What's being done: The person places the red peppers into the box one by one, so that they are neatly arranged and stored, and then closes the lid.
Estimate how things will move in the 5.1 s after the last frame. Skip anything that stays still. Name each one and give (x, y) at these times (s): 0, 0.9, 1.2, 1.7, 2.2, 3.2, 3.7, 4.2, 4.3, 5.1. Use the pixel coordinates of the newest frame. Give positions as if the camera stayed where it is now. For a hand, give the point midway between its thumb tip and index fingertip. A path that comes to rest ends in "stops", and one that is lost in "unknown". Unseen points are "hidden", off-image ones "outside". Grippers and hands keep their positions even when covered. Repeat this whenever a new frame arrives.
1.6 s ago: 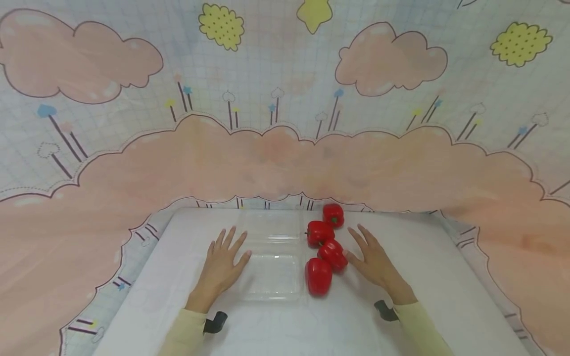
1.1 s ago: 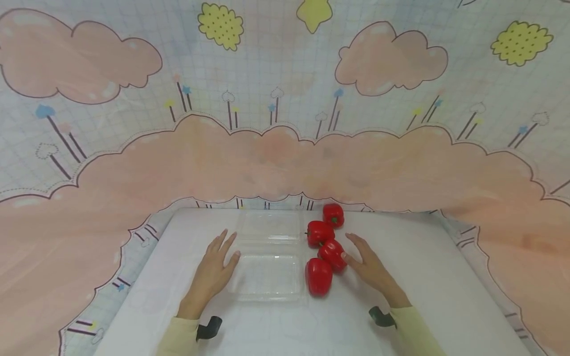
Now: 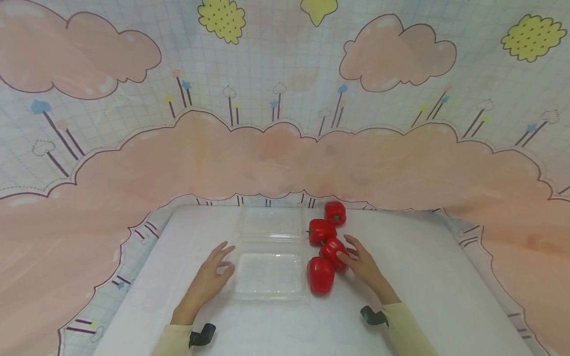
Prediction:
red bell pepper: (335, 253) (335, 253) (335, 253) (335, 254) (337, 255) (342, 246) (332, 242) (317, 242) (314, 244) (300, 243)
right hand: (335, 244) (330, 243) (330, 244) (330, 246) (333, 247) (338, 238) (328, 236) (313, 238) (309, 238) (296, 237)

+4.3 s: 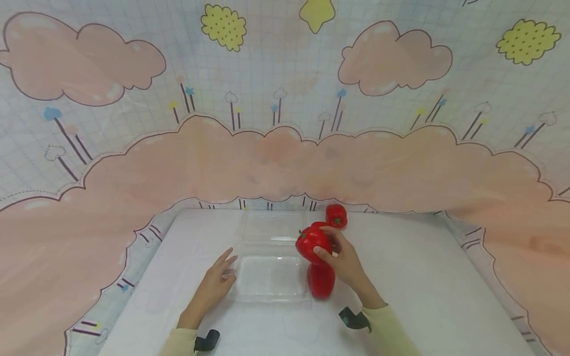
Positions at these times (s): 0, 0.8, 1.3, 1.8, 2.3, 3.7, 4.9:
red bell pepper: (314, 245) (300, 245) (288, 249) (277, 254) (268, 256) (257, 262) (255, 261)
right hand: (310, 240) (297, 239) (283, 242) (271, 247) (262, 248) (253, 254) (250, 258)

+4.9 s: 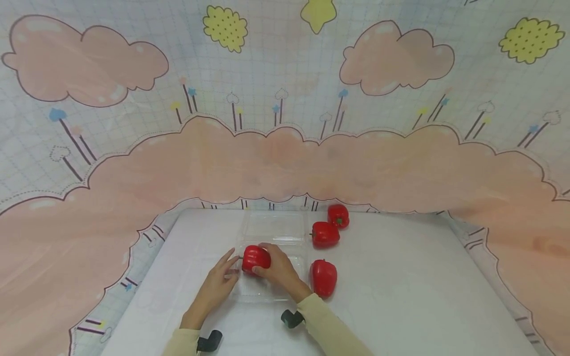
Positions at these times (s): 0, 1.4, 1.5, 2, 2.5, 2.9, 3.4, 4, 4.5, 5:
right hand: (251, 258) (266, 251) (269, 252) (290, 252) (304, 254) (309, 257) (315, 259) (320, 263) (320, 266) (318, 269)

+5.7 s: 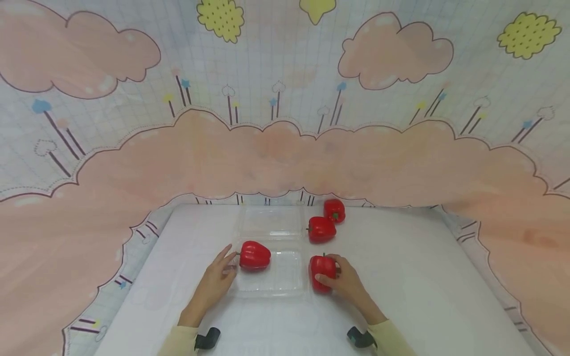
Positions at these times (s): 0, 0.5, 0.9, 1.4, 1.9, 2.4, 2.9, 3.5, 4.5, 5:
red bell pepper: (322, 273) (327, 268) (328, 263) (330, 258) (327, 255) (320, 253) (309, 256) (294, 265) (278, 269) (269, 271)
right hand: (317, 267) (321, 262) (322, 258) (323, 252) (319, 249) (314, 248) (304, 252) (291, 260) (273, 264) (265, 266)

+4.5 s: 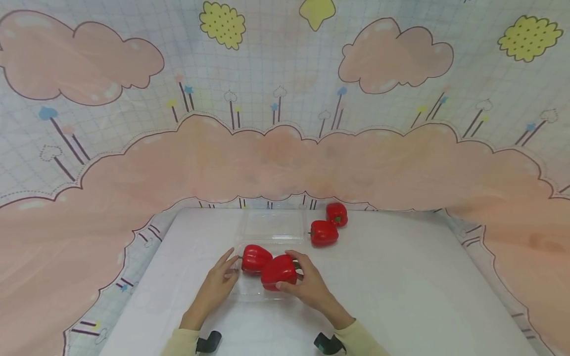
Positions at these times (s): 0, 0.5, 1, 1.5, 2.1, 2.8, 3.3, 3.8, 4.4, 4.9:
red bell pepper: (279, 273) (270, 275) (264, 275) (262, 276) (260, 279) stops
right hand: (275, 267) (267, 270) (262, 271) (257, 273) (257, 279) (258, 278) (257, 279) (257, 277) (262, 267) (267, 258)

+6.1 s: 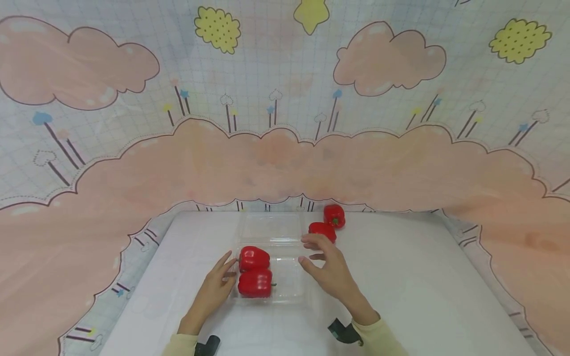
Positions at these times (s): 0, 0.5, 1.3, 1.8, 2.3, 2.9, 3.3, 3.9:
right hand: (294, 249) (305, 247) (314, 250) (316, 244) (314, 238) (313, 233) stops

